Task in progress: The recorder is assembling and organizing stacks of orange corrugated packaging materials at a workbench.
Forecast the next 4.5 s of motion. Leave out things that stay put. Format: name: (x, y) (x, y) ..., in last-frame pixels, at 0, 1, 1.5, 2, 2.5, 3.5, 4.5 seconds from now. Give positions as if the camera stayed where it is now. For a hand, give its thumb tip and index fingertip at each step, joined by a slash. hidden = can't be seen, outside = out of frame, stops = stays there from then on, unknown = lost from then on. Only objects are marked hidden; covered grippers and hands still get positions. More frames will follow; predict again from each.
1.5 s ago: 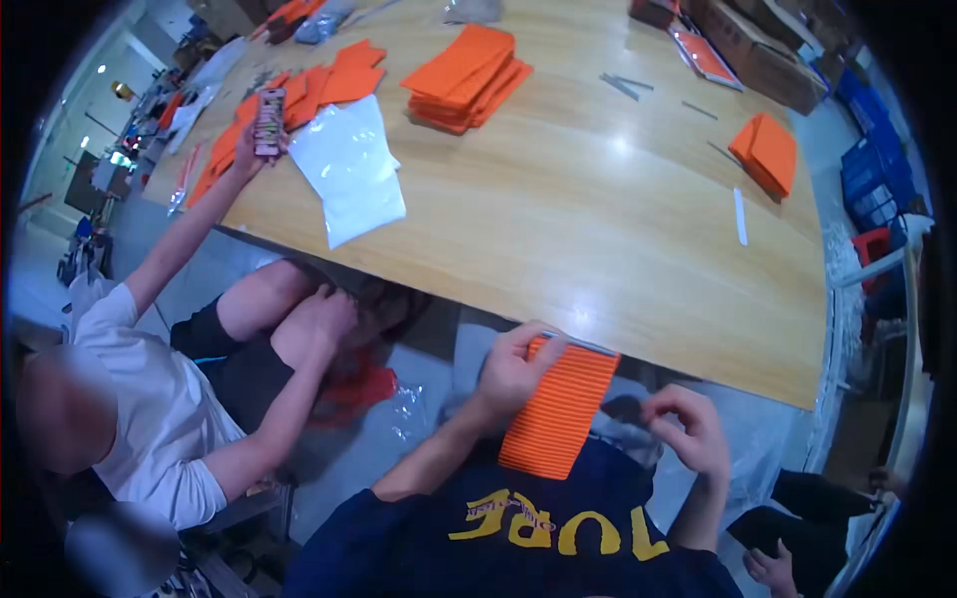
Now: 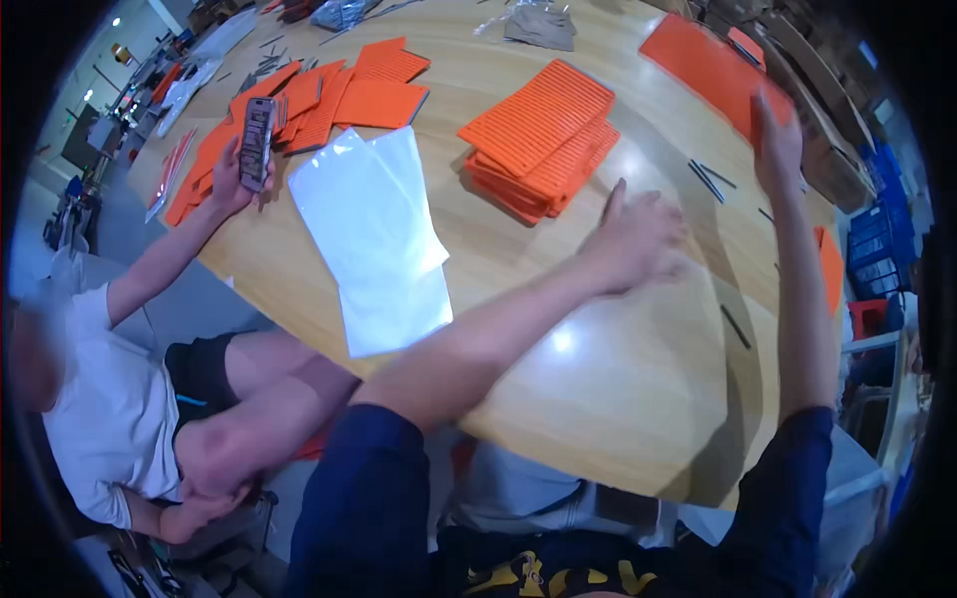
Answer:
orange ribbed sheet: (709, 75) (538, 17) (696, 118) (667, 232) (672, 283) (676, 357) (673, 363)
thin gray metal strip: (736, 326) (736, 326) (736, 326) (731, 318) (745, 290) (795, 317) (761, 317)
left hand: (680, 254)/(676, 218) (685, 289)/(688, 250) (686, 251)/(688, 219) (661, 182)/(665, 181) (686, 235)/(690, 228) (703, 313)/(699, 308) (707, 328)/(700, 321)
right hand: (747, 91)/(747, 88) (551, 4)/outside (745, 170)/(734, 159) (725, 339)/(732, 318) (752, 311)/(752, 305) (804, 346)/(804, 325) (784, 343)/(780, 327)

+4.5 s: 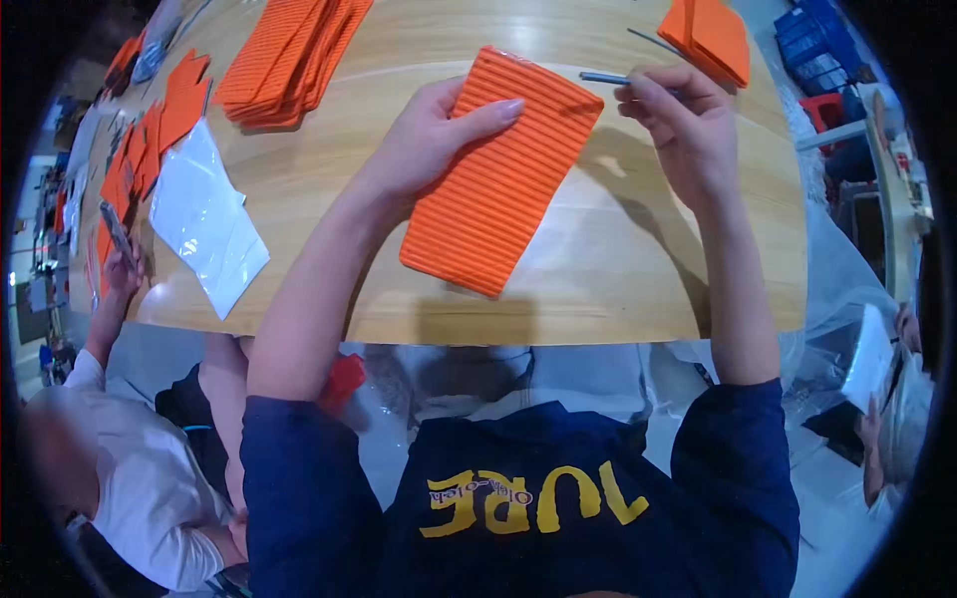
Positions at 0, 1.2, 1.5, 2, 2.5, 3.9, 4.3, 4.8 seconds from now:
orange ribbed sheet: (498, 172) (494, 215) (485, 221) (485, 216) (494, 219) (527, 198) (525, 206) (526, 213)
thin gray metal strip: (621, 81) (584, 128) (570, 134) (559, 126) (553, 121) (551, 86) (554, 96) (550, 101)
left hand: (511, 112)/(516, 112) (538, 159)/(532, 151) (530, 162)/(522, 160) (535, 158)/(525, 157) (545, 162)/(534, 161) (540, 107)/(531, 74) (543, 114)/(535, 80) (540, 114)/(533, 88)
right hand: (647, 87)/(635, 73) (595, 136)/(582, 133) (578, 145)/(570, 145) (567, 132)/(554, 133) (562, 120)/(548, 124) (560, 114)/(577, 91) (557, 126)/(586, 113) (556, 128)/(584, 121)

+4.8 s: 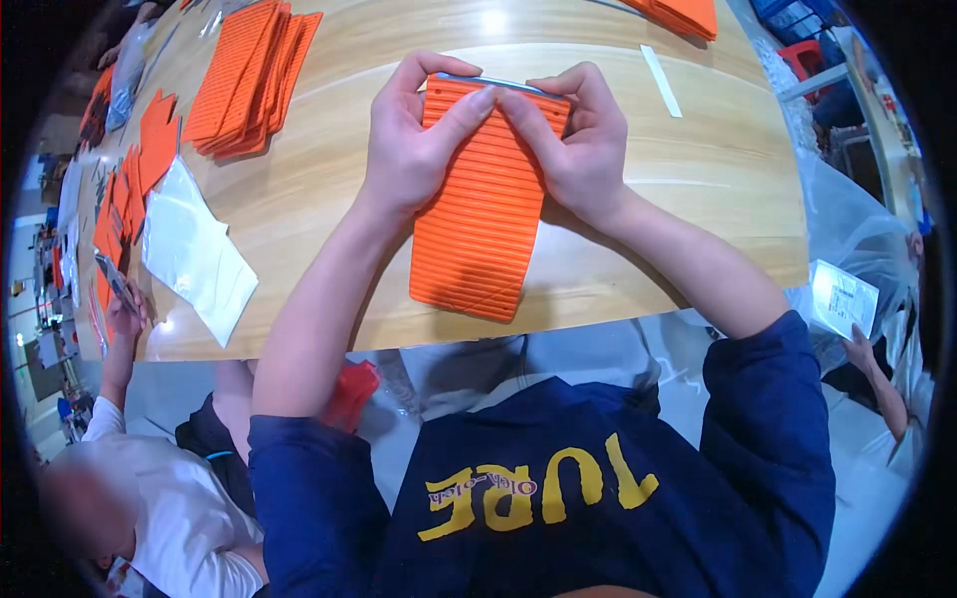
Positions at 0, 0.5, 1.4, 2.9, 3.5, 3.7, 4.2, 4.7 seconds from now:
orange ribbed sheet: (484, 202) (493, 192) (543, 135) (229, 73) (221, 79) stops
orange ribbed sheet: (685, 12) (685, 12) (685, 12) (685, 12) outside outside (780, 18) outside
left hand: (485, 100)/(474, 75) (489, 90)/(475, 76) (541, 130)/(542, 81) (228, 76)/(215, 56) (414, 42)/(419, 28) (414, 55)/(416, 32) (421, 48)/(414, 48) (429, 62)/(431, 66)
right hand: (503, 111)/(533, 98) (517, 97)/(535, 81) (579, 43)/(592, 18) (541, 79)/(528, 37) outside outside (781, 35)/(757, 5) outside

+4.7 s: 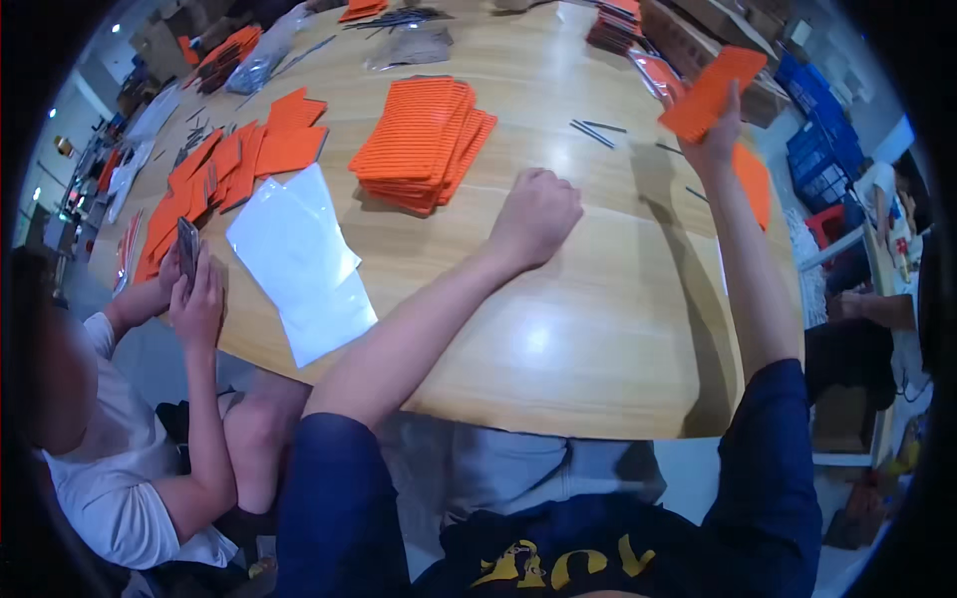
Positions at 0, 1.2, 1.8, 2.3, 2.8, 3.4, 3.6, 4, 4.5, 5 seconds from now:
orange ribbed sheet: (712, 93) (440, 16) (427, 18) (589, 48) (646, 187) (570, 244) (584, 251) (585, 261) (615, 284) (619, 297)
thin gray metal strip: (697, 194) (697, 194) (697, 194) (697, 194) (690, 191) (683, 188) (683, 196) (703, 225) (717, 243) (703, 237)
left hand: (574, 205)/(572, 208) (585, 224)/(590, 207) (583, 226)/(586, 214) (583, 218)/(586, 208) (599, 169)/(616, 178) (570, 183)/(575, 187) (597, 204)/(594, 207) (607, 216)/(600, 220) (634, 236)/(630, 236) (648, 260)/(641, 256)
right hand: (730, 82)/(694, 73) (430, 32)/(446, 26) (424, 30)/(431, 24) (584, 55)/(554, 71) (609, 211)/(591, 205) (683, 191)/(685, 183) (685, 199)/(682, 193) (691, 235)/(693, 215) (700, 255)/(708, 237) (689, 246)/(687, 228)

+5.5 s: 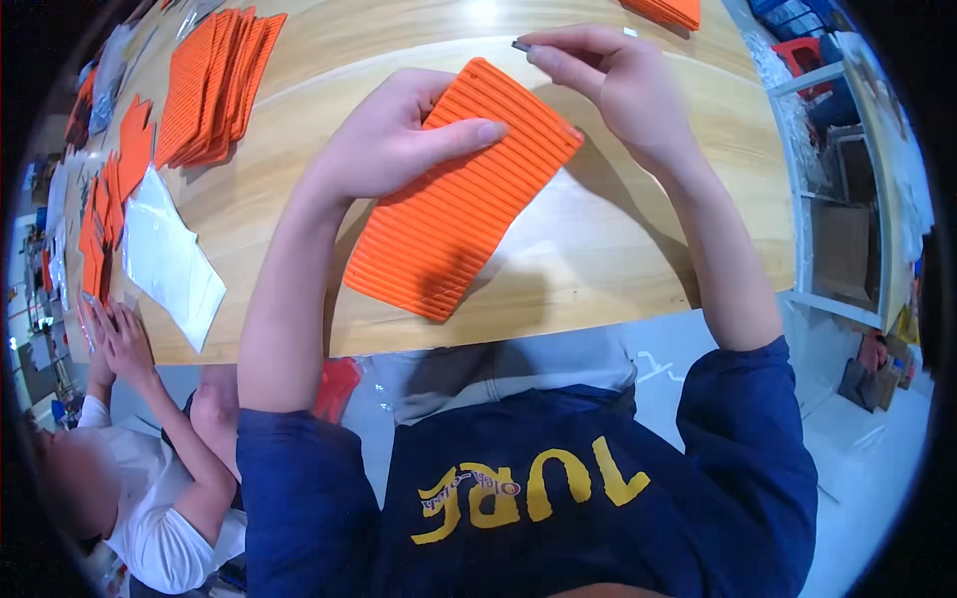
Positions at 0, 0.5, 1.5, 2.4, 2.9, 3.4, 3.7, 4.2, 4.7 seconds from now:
orange ribbed sheet: (456, 188) (459, 176) (452, 174) (468, 194) (474, 200) (468, 198) (467, 194) (467, 194) (476, 197)
thin gray metal strip: (531, 49) (541, 56) (569, 68) (541, 84) (551, 65) (538, 95) (538, 78) (524, 87) (517, 87)
left hand: (495, 135)/(495, 133) (491, 99)/(489, 105) (487, 88)/(491, 87) (515, 126)/(505, 131) (526, 131)/(509, 139) (518, 126)/(502, 135) stops
right hand: (540, 54)/(527, 44) (541, 59)/(526, 68) (561, 70)/(557, 70) (546, 87)/(534, 80) (562, 67)/(552, 56) (549, 89)/(541, 86) (541, 75)/(537, 78) (529, 78)/(520, 89) (519, 76)/(510, 93)

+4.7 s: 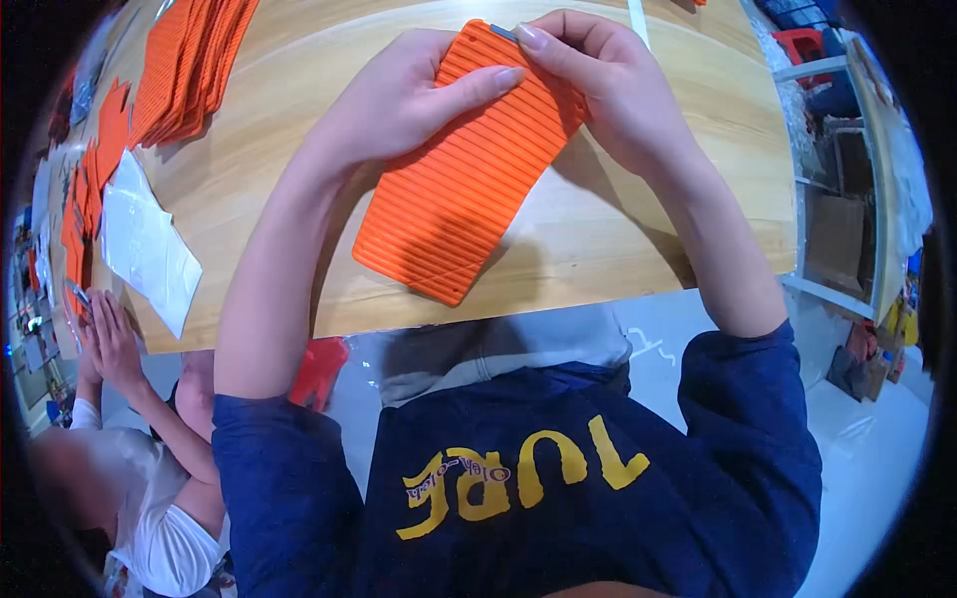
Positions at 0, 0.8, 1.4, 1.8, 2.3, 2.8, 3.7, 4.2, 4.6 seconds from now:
orange ribbed sheet: (467, 161) (477, 169) (484, 135) (479, 136) (505, 129) (517, 125) (547, 124) (564, 129) (559, 128)
thin gray metal strip: (516, 39) (509, 40) (502, 2) (486, 7) outside outside hidden hidden hidden
left hand: (512, 81)/(498, 89) (526, 61)/(522, 29) (493, 25)/outside (482, 21)/(464, 8) (486, 6)/outside (493, 1)/(475, 3) (516, 14)/(501, 11) (535, 12)/(519, 11) (534, 14)/(515, 9)
right hand: (516, 33)/(506, 51) (508, 21)/(499, 16) (512, 39)/(534, 11) (503, 38)/(520, 16) (557, 10)/(532, 14) (593, 18)/(563, 18) (579, 11)/(565, 18) (591, 13)/(573, 18) (590, 11)/(573, 16)

